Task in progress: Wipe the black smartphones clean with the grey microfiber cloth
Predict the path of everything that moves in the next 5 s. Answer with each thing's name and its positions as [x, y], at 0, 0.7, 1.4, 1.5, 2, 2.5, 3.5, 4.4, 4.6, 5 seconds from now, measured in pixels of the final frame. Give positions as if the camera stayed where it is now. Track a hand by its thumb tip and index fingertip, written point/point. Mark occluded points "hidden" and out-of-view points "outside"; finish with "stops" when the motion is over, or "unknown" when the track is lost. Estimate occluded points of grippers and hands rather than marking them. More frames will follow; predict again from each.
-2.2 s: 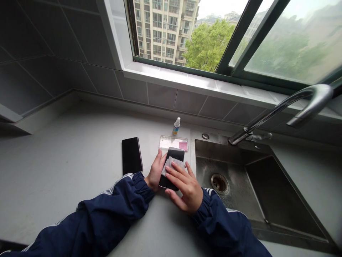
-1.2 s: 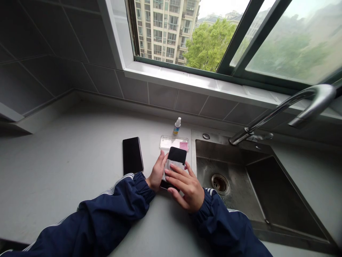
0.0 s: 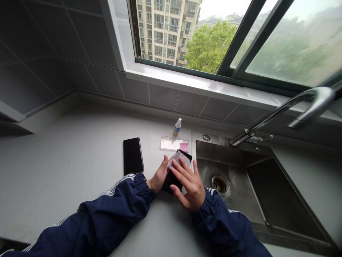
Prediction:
grey microfiber cloth: [179, 162] [178, 163] [182, 161] [180, 162] [182, 159] [183, 160] [176, 168] [181, 162] [183, 161] [179, 164]
right hand: [173, 185]/[171, 168] [172, 185]/[170, 167] [177, 180]/[175, 164] [176, 182]/[172, 168] [177, 179]/[176, 163] [178, 178]/[176, 164] [174, 185]/[168, 175] [179, 179]/[174, 167] [181, 177]/[176, 165] [177, 181]/[171, 168]

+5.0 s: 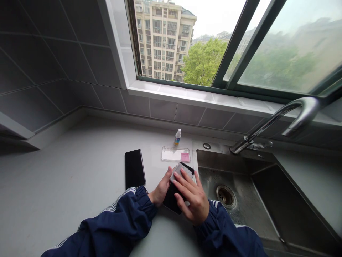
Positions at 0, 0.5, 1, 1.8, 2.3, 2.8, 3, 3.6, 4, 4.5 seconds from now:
grey microfiber cloth: [181, 175] [182, 173] [182, 173] [186, 166] [185, 169] [185, 169] [181, 173] [184, 171] [174, 186] [182, 176]
left hand: [172, 167]/[189, 172] [172, 167]/[189, 170] [172, 167]/[189, 169] [171, 165]/[186, 164] [170, 165]/[186, 166] [170, 165]/[186, 165] [170, 164]/[186, 165] [169, 164]/[187, 166] [164, 162]/[182, 162] [164, 162]/[182, 162]
right hand: [179, 193]/[173, 180] [178, 194]/[175, 177] [178, 193]/[175, 176] [182, 188]/[181, 171] [180, 189]/[178, 173] [182, 188]/[180, 172] [177, 194]/[174, 177] [179, 192]/[175, 177] [172, 208]/[166, 194] [185, 190]/[178, 181]

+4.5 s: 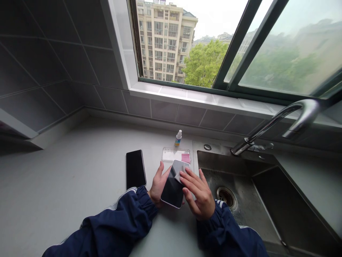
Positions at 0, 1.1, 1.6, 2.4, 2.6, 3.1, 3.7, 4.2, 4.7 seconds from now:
grey microfiber cloth: [183, 176] [179, 188] [177, 188] [178, 184] [179, 184] [181, 184] [185, 180] [185, 179] [188, 175]
right hand: [186, 191]/[179, 181] [182, 198]/[175, 194] [179, 202]/[173, 196] [179, 197]/[173, 191] [180, 197]/[173, 191] [181, 197]/[173, 191] [183, 191]/[177, 182] [182, 191]/[177, 182] [185, 189]/[179, 179]

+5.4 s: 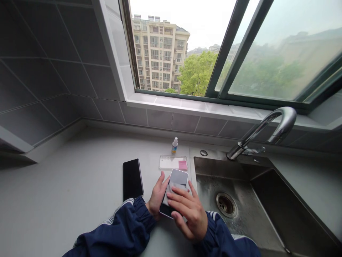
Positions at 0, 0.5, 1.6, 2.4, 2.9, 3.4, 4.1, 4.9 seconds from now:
black smartphone with pink rim: [174, 194] [174, 195] [177, 200] [168, 185] [165, 182] [165, 180] [168, 175] [167, 170]
grey microfiber cloth: [177, 195] [183, 183] [178, 184] [176, 191] [180, 194] [177, 212] [175, 228] [175, 228]
left hand: [166, 173]/[183, 174] [167, 173]/[184, 174] [169, 176]/[186, 177] [158, 169]/[174, 168] [154, 168]/[171, 167] [154, 167]/[169, 167] [160, 167]/[173, 170] [167, 174]/[158, 161]
right hand: [176, 211]/[169, 201] [183, 198]/[175, 188] [176, 206]/[172, 187] [179, 208]/[174, 198] [186, 205]/[176, 201] [178, 199]/[177, 204] [174, 188]/[175, 195] [170, 182]/[169, 182]

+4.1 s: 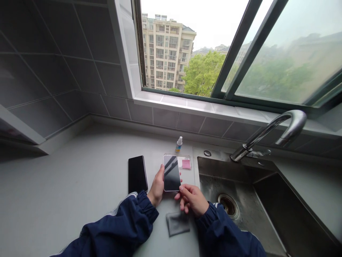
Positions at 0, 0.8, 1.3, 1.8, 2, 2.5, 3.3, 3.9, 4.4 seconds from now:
black smartphone with pink rim: [172, 173] [171, 170] [179, 162] stops
larger black smartphone: [137, 175] [137, 175] [137, 175] [137, 175] [137, 175] [137, 176] [145, 167] [168, 187] [173, 196]
grey microfiber cloth: [178, 223] [178, 223] [178, 223] [178, 223] [178, 223] [177, 222] [180, 195] [189, 187] [198, 176]
left hand: [165, 164]/[177, 168] [172, 172]/[162, 159] [171, 174]/[162, 158] [156, 162]/[151, 155] [151, 166]/[142, 152] [148, 170]/[132, 149] [149, 156]/[144, 150] [165, 168]/[177, 168] [169, 174]/[185, 177]
right hand: [178, 185]/[178, 193] [173, 179]/[172, 180] [179, 177]/[181, 179] [176, 207]/[178, 199] [175, 221]/[175, 201] [180, 218]/[180, 214] [182, 194]/[184, 189] [191, 182]/[188, 180] [197, 179]/[197, 171]

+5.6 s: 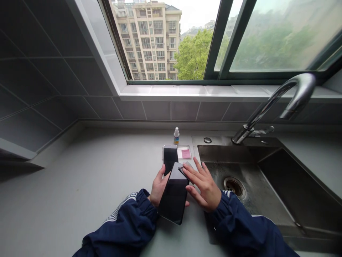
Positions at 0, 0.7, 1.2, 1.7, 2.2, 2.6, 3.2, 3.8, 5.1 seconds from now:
larger black smartphone: [174, 193] [174, 197] [175, 199] [176, 200] [176, 198] [177, 198] [177, 200] [177, 200] [173, 187]
grey microfiber cloth: [185, 171] [176, 181] [186, 174] [182, 176] [177, 185] [178, 181] [175, 184] [173, 191] [166, 205]
left hand: [167, 165]/[186, 167] [166, 165]/[188, 167] [167, 166]/[189, 168] [167, 166]/[189, 169] [166, 165]/[187, 166] [167, 166]/[187, 167] [168, 166]/[189, 168] [168, 166]/[187, 168] [158, 162]/[177, 160]
right hand: [187, 189]/[181, 172] [177, 212]/[172, 184] [184, 188]/[182, 169] [183, 191]/[179, 173] [179, 200]/[174, 180] [178, 200]/[176, 177] [178, 202]/[174, 180] [175, 215]/[170, 189] [169, 233]/[160, 212]

